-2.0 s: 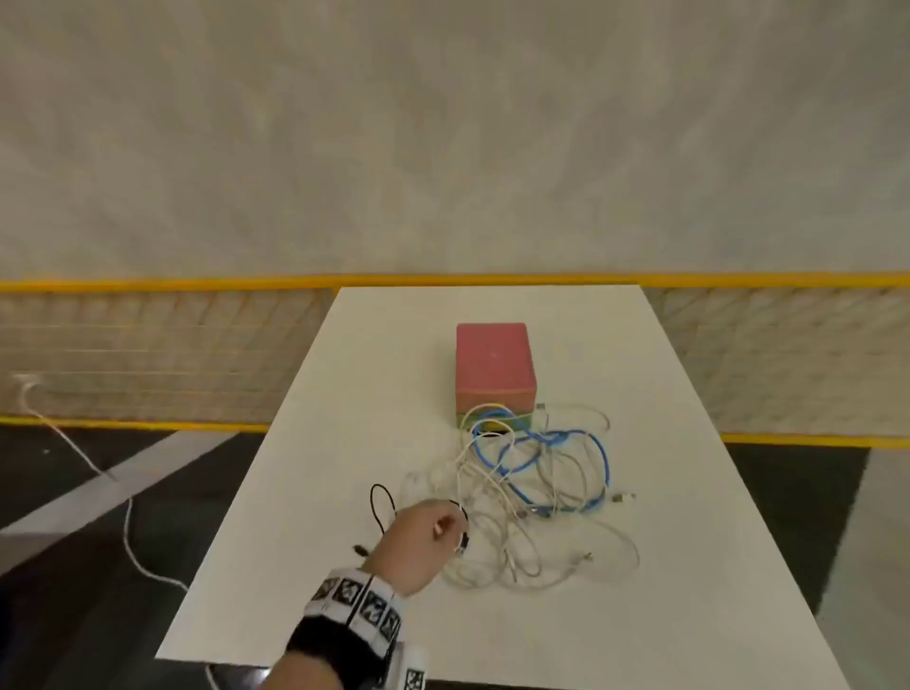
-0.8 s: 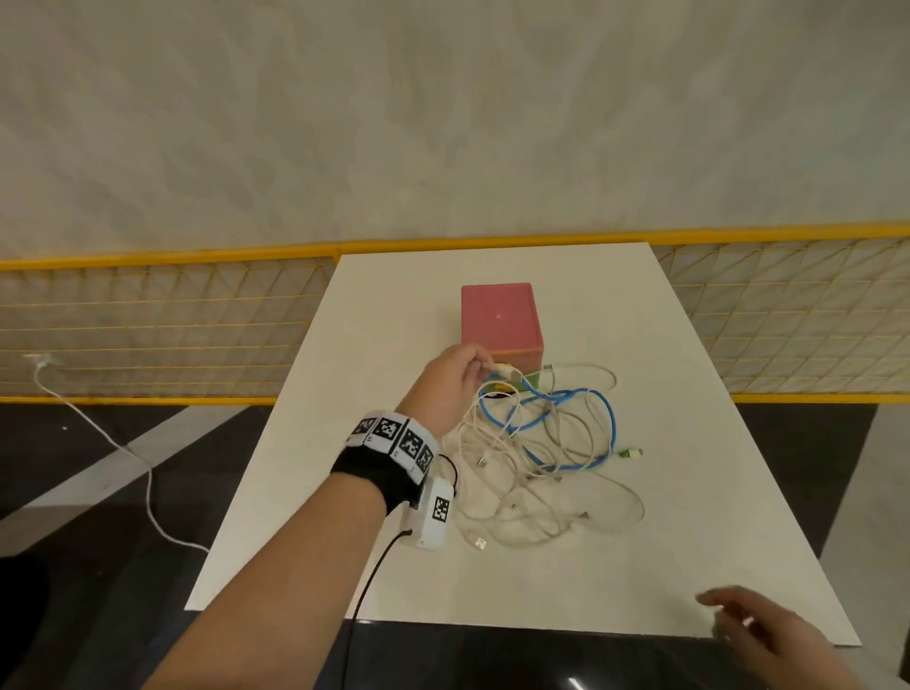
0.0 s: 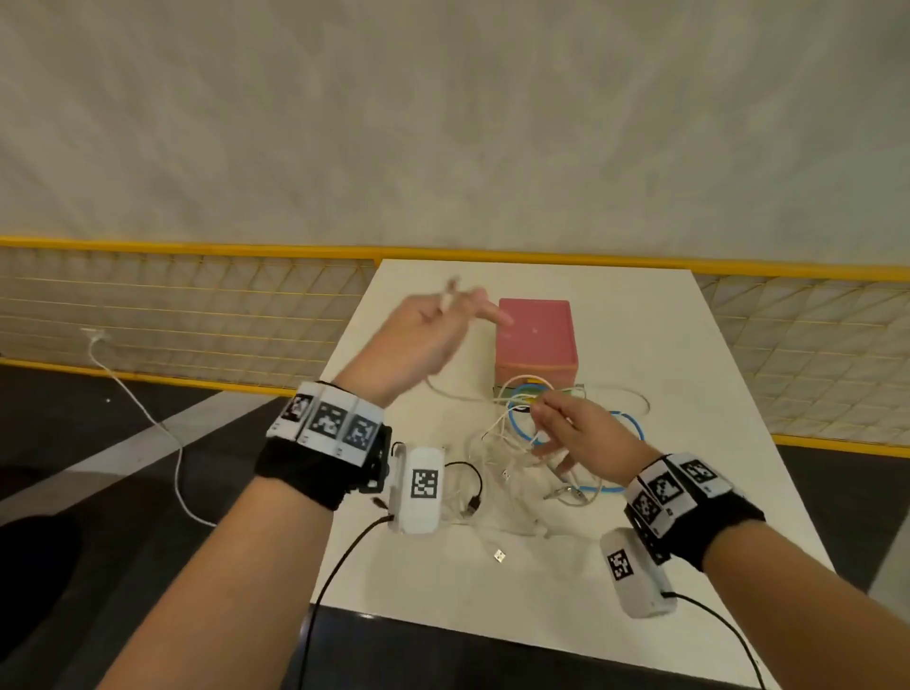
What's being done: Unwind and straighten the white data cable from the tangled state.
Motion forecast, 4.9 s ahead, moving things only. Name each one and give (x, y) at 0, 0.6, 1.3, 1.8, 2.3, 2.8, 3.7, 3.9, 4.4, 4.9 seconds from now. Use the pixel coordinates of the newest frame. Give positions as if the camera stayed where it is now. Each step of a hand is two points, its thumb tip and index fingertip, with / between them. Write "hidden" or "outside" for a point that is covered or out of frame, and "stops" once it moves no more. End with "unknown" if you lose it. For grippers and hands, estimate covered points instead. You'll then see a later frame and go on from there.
white data cable: (491, 401) (518, 364) (544, 373) (535, 325) (573, 325) (609, 352) (503, 590) (453, 499) (461, 594) (401, 559)
white data cable: (540, 513) (540, 513) (540, 513) (540, 513) (540, 513) (540, 513) (540, 513) (540, 513) (483, 503) (469, 481)
left hand: (479, 285)/(509, 319) (437, 297)/(424, 258) (501, 319)/(529, 273) (468, 248)/(479, 255) (514, 304)/(529, 299) (516, 357)/(533, 366) (519, 332)/(532, 363) (423, 315)/(447, 331) (423, 421)/(428, 438) (413, 409)/(435, 428)
right hand: (533, 406)/(535, 431) (541, 392)/(541, 418) (548, 389)/(541, 410) (577, 400)/(582, 425) (577, 360)/(574, 377) (578, 351)/(616, 247) (468, 429)/(456, 456) (486, 530)/(454, 533) (474, 549)/(455, 556) (461, 502)/(456, 510)

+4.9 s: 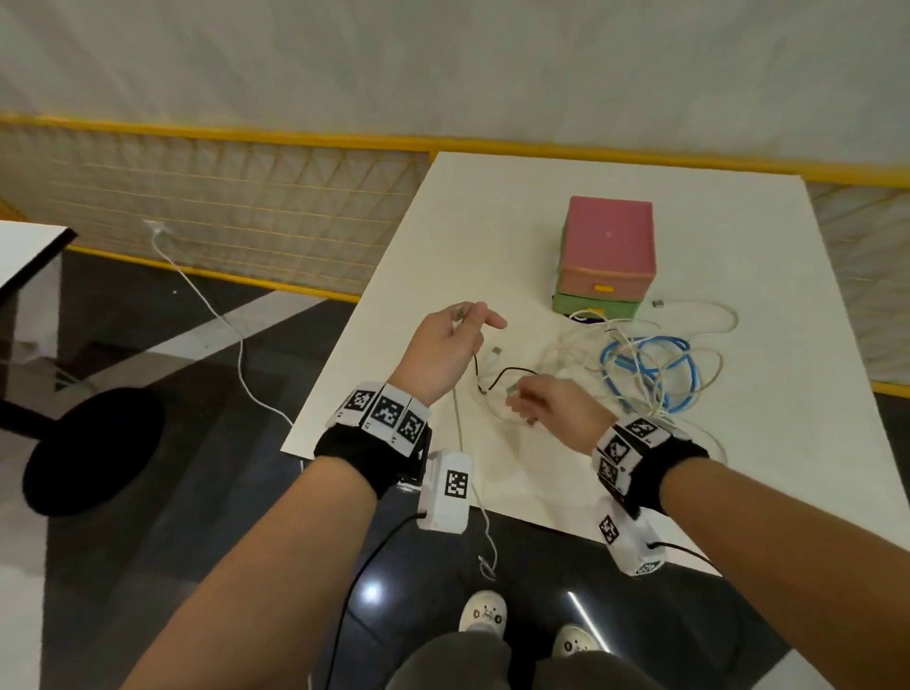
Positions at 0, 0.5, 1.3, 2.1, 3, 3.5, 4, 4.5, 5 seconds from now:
white data cable: (461, 444) (521, 393) (526, 464) (507, 437) (528, 438) (513, 447) (520, 451) (509, 429) (514, 439)
white data cable: (547, 370) (605, 366) (623, 228) (637, 199) (643, 207) (680, 164) (643, 193) (603, 183) (671, 171)
left hand: (480, 301)/(501, 323) (575, 250)/(587, 276) (601, 196)/(581, 238) (539, 151)/(547, 153) (579, 172)/(587, 116) (592, 157)/(580, 191) (602, 179)/(605, 182) (493, 79)/(492, 103) (615, 188)/(608, 201)
right hand: (517, 401)/(512, 408) (572, 302)/(559, 321) (610, 251)/(602, 277) (634, 240)/(625, 268) (638, 242)/(633, 272) (679, 209)/(665, 232) (629, 229)/(613, 244) (670, 292)/(648, 296) (664, 201)/(646, 224)

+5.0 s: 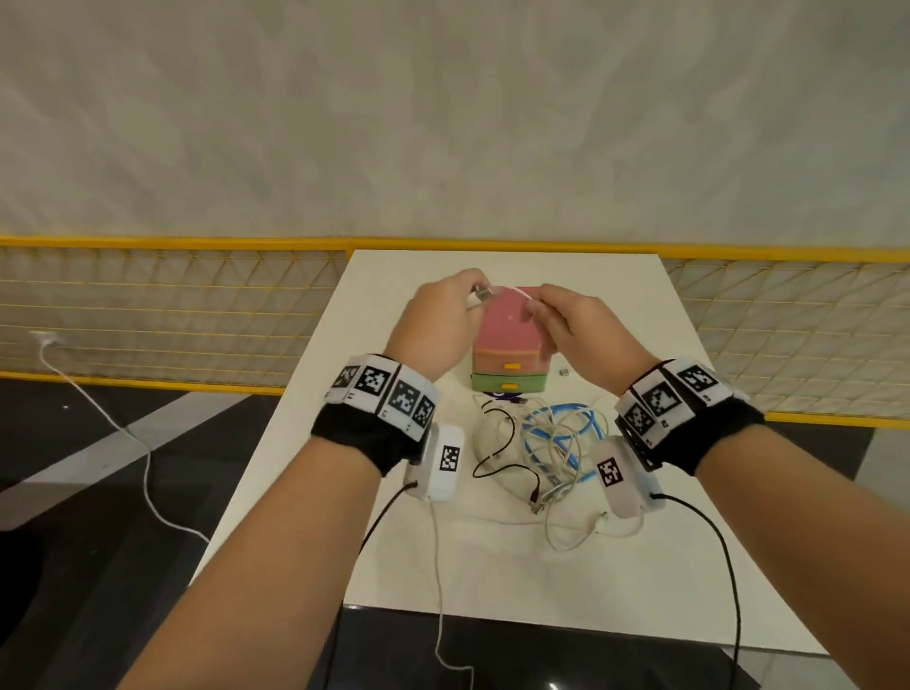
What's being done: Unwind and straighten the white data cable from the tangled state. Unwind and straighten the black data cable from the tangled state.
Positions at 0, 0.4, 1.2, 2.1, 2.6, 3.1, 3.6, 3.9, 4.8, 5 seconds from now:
white data cable: (435, 534) (458, 534) (478, 583) (362, 511) (393, 652) (419, 478) (419, 538) (440, 601) (446, 582) (447, 562)
white data cable: (518, 292) (499, 377) (478, 583) (362, 511) (403, 649) (422, 478) (422, 546) (439, 608) (446, 587) (450, 570)
white data cable: hidden hidden hidden (482, 454) (475, 450) (449, 440) (478, 385) (533, 355) (523, 385) (527, 330)
left hand: (493, 292)/(490, 302) (501, 335)/(504, 322) (487, 276)/(508, 314) (371, 380)/(382, 409) (369, 408)/(382, 415) (428, 343)/(449, 361) (410, 236)/(420, 236) (548, 358)/(538, 380) (550, 341)/(517, 362) (473, 265)/(457, 298)
right hand: (533, 301)/(523, 319) (518, 357)/(502, 333) (456, 448)/(456, 485) (419, 506)/(429, 503) (431, 474)/(426, 476) (461, 451)/(451, 450) (546, 419)/(538, 439) (552, 352)/(535, 366) (539, 350)/(529, 368) (560, 364)/(557, 391)

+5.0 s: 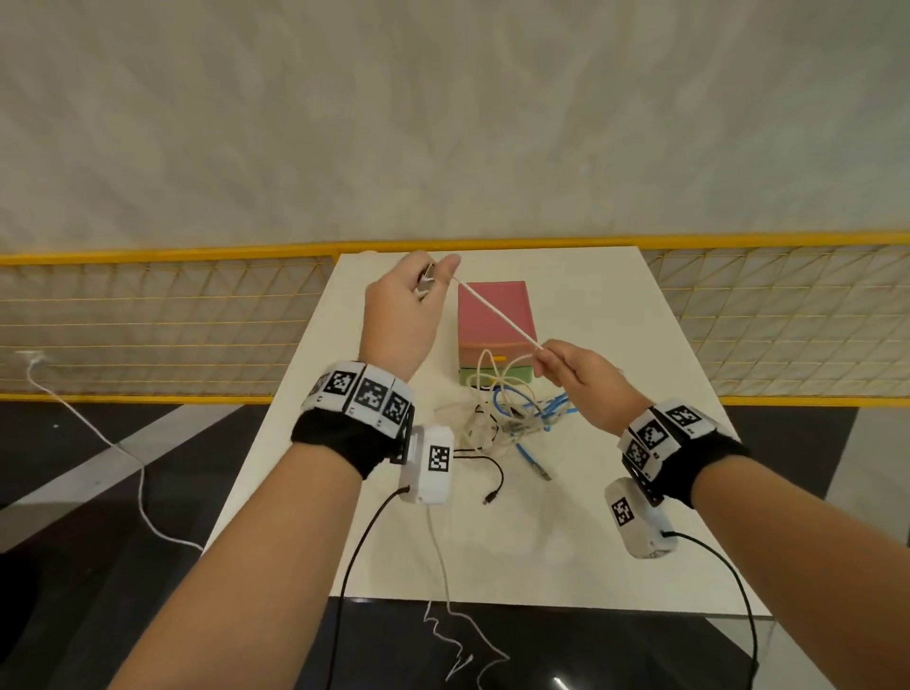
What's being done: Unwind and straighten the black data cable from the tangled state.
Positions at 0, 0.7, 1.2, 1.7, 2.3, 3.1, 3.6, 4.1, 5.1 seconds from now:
white data cable: (437, 541) (434, 546) (421, 529) (434, 561) (432, 473) (405, 462) (405, 493) (404, 495) (413, 414)
white data cable: (439, 548) (437, 553) (424, 536) (437, 569) (432, 473) (407, 462) (406, 493) (405, 495) (414, 414)
white data cable: (505, 317) (514, 315) (524, 286) (516, 314) (454, 486) (415, 465) (417, 491) (411, 494) (434, 406)
black data cable: (481, 455) (481, 455) (481, 455) (481, 455) (481, 455) (481, 455) (462, 453) (472, 431) (445, 349)
left hand: (449, 256)/(436, 288) (491, 288)/(492, 262) (410, 225)/(413, 251) (495, 306)/(494, 329) (476, 293)/(468, 338) (420, 292)/(421, 351) (433, 342)/(430, 386) (421, 350)/(412, 392) (368, 221)/(386, 266)
right hand: (540, 349)/(538, 375) (539, 326)/(535, 348) (583, 340)/(567, 358) (520, 329)/(509, 326) (447, 414)/(448, 399) (527, 469)/(503, 474) (495, 489)/(487, 489) (488, 480)/(483, 478) (495, 384)/(492, 408)

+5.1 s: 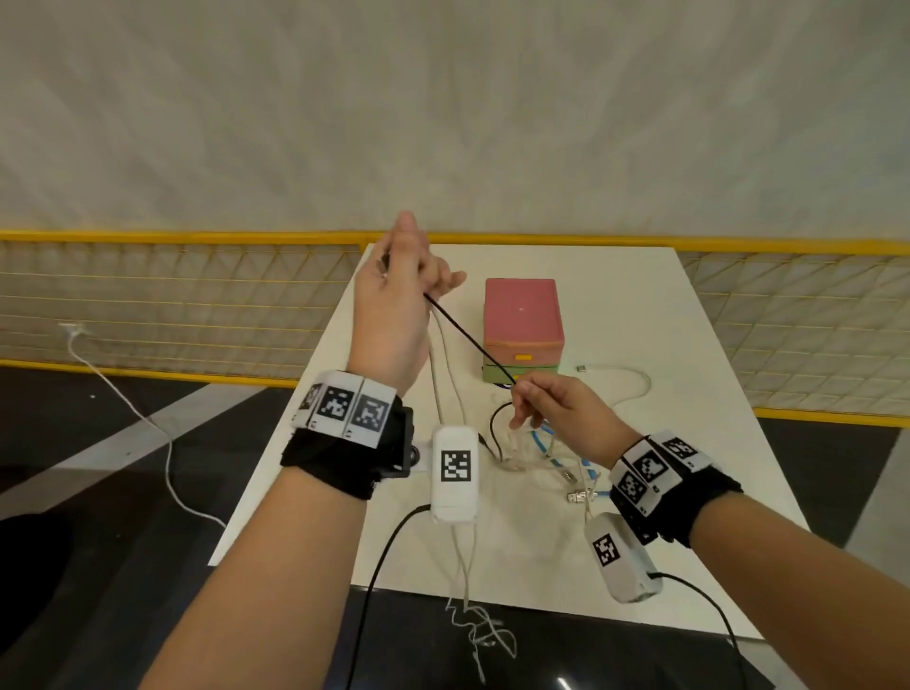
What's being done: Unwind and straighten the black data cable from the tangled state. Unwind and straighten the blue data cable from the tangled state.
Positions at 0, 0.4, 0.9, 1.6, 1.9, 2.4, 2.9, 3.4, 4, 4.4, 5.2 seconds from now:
white data cable: (439, 413) (442, 561) (435, 544) (429, 590) (454, 460) (436, 410) (410, 447) (400, 476) (419, 444) (454, 409) (451, 520)
white data cable: (441, 413) (445, 565) (438, 551) (431, 595) (457, 460) (439, 415) (413, 447) (403, 475) (421, 444) (457, 409) (452, 525)
white data cable: (461, 405) (447, 568) (441, 558) (432, 598) (461, 460) (442, 421) (420, 449) (407, 475) (425, 444) (460, 409) (454, 531)
black data cable: (483, 353) (527, 300) (476, 338) (451, 432) (488, 444) (441, 420) (429, 438) (427, 439) (445, 392) (494, 385) (428, 327)
white data cable: (604, 398) (604, 398) (604, 398) (604, 398) (604, 398) (604, 398) (604, 398) (560, 412) (496, 411) (494, 331) (545, 270)
left hand: (403, 213)/(420, 260) (529, 312)/(514, 341) (415, 244)/(429, 283) (538, 357)/(523, 361) (492, 261)/(496, 283) (329, 176)/(343, 199) (436, 278)/(432, 309) (450, 352)/(439, 353) (444, 281)/(458, 279) (452, 223)/(467, 265) (436, 207)/(447, 228)
right hand: (522, 384)/(517, 409) (546, 300)/(538, 321) (533, 410)/(531, 435) (513, 377)/(489, 356) (480, 328)/(434, 367) (472, 459)/(474, 484) (529, 471)/(506, 475) (501, 437)/(506, 445) (493, 305)/(486, 316) (500, 343)/(494, 372) (614, 320)/(608, 353)

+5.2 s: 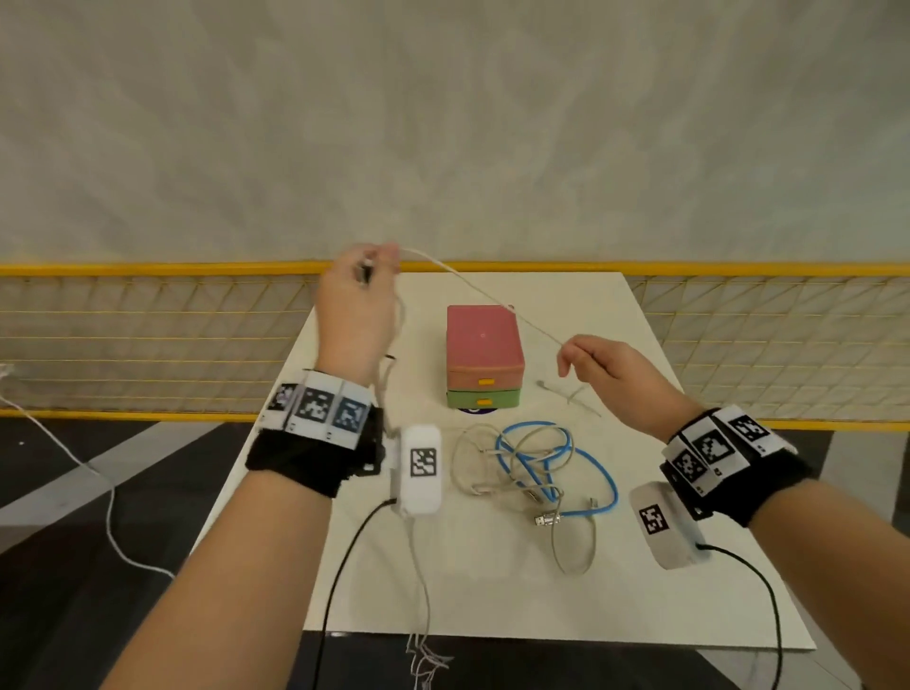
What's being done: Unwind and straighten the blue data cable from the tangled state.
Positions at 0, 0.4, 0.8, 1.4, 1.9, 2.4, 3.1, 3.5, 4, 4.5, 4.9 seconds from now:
white data cable: (417, 552) (431, 575) (425, 568) (383, 638) (428, 505) (376, 497) (437, 530) (441, 521) (489, 491) (457, 606) (450, 578)
white data cable: (418, 558) (431, 581) (428, 574) (386, 644) (430, 505) (379, 497) (440, 530) (444, 521) (492, 491) (461, 606) (454, 584)
white data cable: (419, 563) (431, 587) (431, 580) (389, 651) (432, 509) (383, 500) (443, 530) (447, 521) (494, 491) (464, 609) (459, 590)
black data cable: (388, 359) (401, 389) (415, 423) (383, 505) (444, 547) (430, 518) (458, 516) (458, 493) (482, 481) (458, 448) (431, 421)
white data cable: (498, 302) (534, 340) (513, 250) (483, 499) (460, 580) (452, 576) (508, 588) (502, 572) (502, 503) (518, 576) (495, 553)
blue data cable: (547, 460) (547, 460) (547, 460) (547, 460) (547, 460) (547, 460) (543, 459) (552, 468) (541, 468) (569, 444) (538, 355)
left hand: (393, 244)/(404, 263) (537, 321)/(533, 326) (416, 243)/(417, 269) (473, 446)/(473, 458) (448, 286)/(447, 332) (405, 305)/(401, 351) (483, 377)/(492, 416) (487, 378)/(494, 376) (530, 323)/(529, 346) (541, 345)/(539, 338) (422, 268)/(429, 272)
right hand: (566, 346)/(562, 377) (545, 314)/(539, 341) (607, 293)/(587, 278) (508, 457)/(562, 496) (407, 416)/(396, 436) (531, 498)/(487, 465) (577, 496)/(559, 496) (591, 409)/(584, 415) (530, 404)/(523, 424) (555, 355)/(559, 373) (565, 382)/(567, 405)

